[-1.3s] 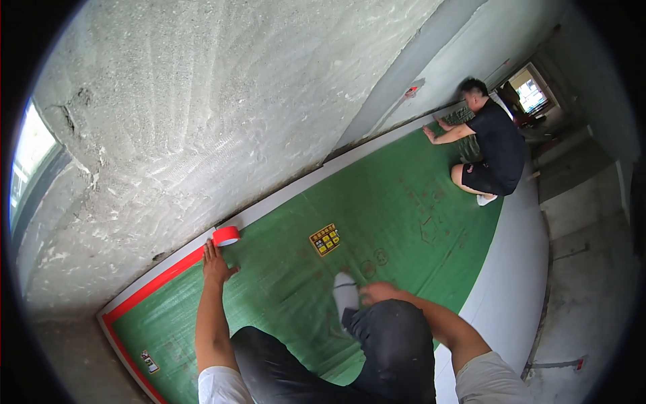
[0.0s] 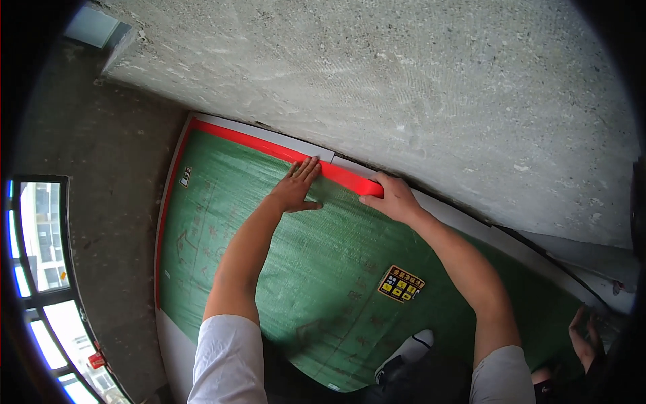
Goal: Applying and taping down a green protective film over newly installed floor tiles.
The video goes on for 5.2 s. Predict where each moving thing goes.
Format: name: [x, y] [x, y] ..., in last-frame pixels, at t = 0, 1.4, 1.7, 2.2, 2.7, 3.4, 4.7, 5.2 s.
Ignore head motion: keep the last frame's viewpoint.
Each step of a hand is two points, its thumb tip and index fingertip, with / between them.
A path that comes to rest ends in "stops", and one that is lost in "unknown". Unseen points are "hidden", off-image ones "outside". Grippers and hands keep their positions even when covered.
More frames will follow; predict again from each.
red tape roll: [376, 189] [527, 267] [527, 263] [526, 264] [521, 262] [524, 261] [536, 267] [536, 267]
left hand: [322, 206]/[323, 162] [291, 199]/[306, 159] [293, 199]/[309, 160] [344, 206]/[336, 171] [485, 274]/[488, 238] [478, 270]/[484, 239] [347, 203]/[344, 179] [305, 179]/[301, 153]
right hand: [363, 202]/[372, 186] [520, 260]/[530, 263] [521, 258]/[531, 261] [521, 260]/[530, 261] [519, 257]/[524, 258] [520, 259]/[528, 256] [425, 242]/[433, 242] [423, 263]/[428, 255]

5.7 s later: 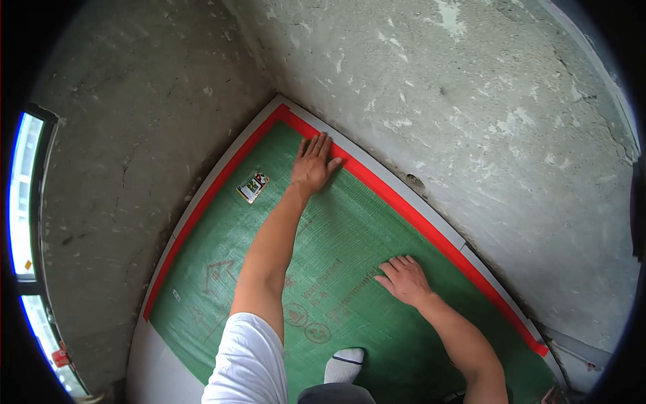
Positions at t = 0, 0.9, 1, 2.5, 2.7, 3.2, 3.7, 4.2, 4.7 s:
left hand: [337, 159]/[324, 136] [308, 129]/[284, 112] [313, 136]/[288, 117] [412, 250]/[414, 222] [441, 284]/[450, 253] [438, 287]/[445, 252] [457, 311]/[475, 280] [441, 275]/[445, 242] [283, 199]/[261, 183]
right hand: [377, 279]/[385, 270] [371, 269]/[379, 270] [370, 268]/[379, 269] [447, 293]/[466, 271] [482, 330]/[499, 311] [507, 338]/[521, 333] [509, 334]/[523, 330] [471, 320]/[483, 293] [398, 253]/[402, 217]

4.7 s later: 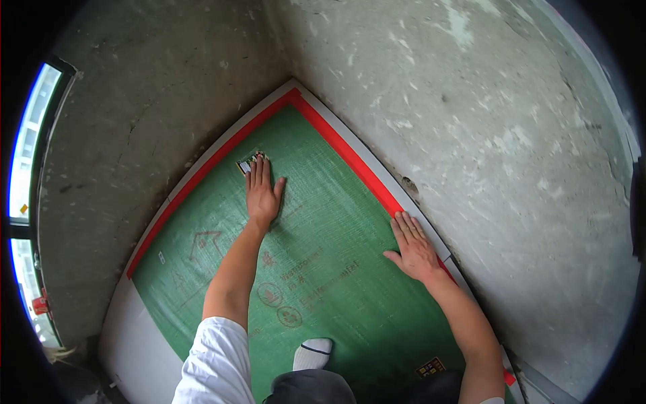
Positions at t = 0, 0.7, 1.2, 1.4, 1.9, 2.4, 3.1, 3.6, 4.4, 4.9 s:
right hand: [385, 253]/[395, 219] [283, 120]/[294, 94] [275, 120]/[287, 95] [285, 121]/[299, 98] [404, 267]/[418, 245] [470, 352]/[484, 342] outside outside unknown

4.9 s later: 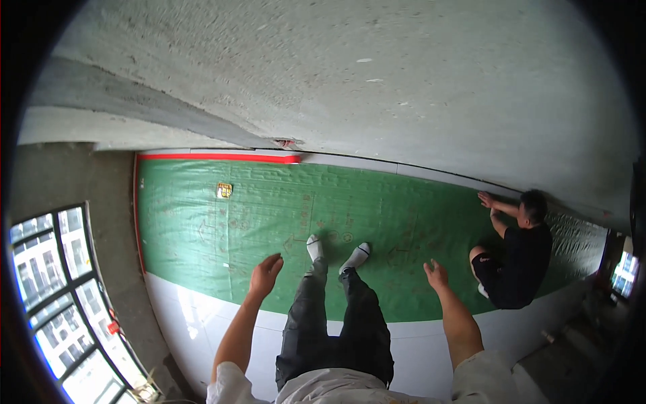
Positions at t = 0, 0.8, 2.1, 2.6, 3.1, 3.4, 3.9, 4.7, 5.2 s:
red tape roll: [294, 160] [294, 160] [294, 160] [294, 160] [294, 160] [294, 160] [284, 160] [384, 177] [431, 181]
left hand: [280, 262]/[277, 255] [321, 181]/[318, 168] [310, 179]/[306, 174] [285, 199]/[281, 200] [276, 174]/[266, 166] [284, 167]/[275, 156] [287, 169]/[280, 158] [276, 171]/[273, 159] [267, 168]/[265, 156]
right hand: [422, 263]/[430, 259] [323, 184]/[323, 168] [409, 193]/[416, 181] [464, 192]/[468, 194] [337, 181]/[335, 175] [300, 169]/[297, 156] [288, 163]/[283, 150] [378, 184]/[374, 175] [429, 186]/[425, 177]

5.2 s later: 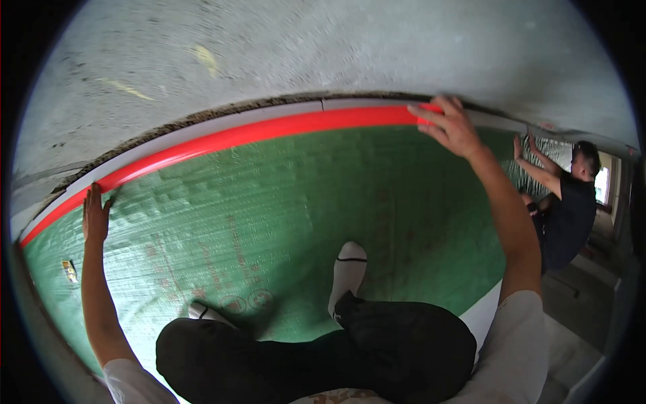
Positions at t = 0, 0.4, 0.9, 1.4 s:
red tape roll: [429, 114] [407, 118] [399, 119] [394, 119]
right hand: [422, 126]/[411, 106] [402, 126]/[387, 113] [393, 130]/[381, 115] [393, 129]/[381, 113]

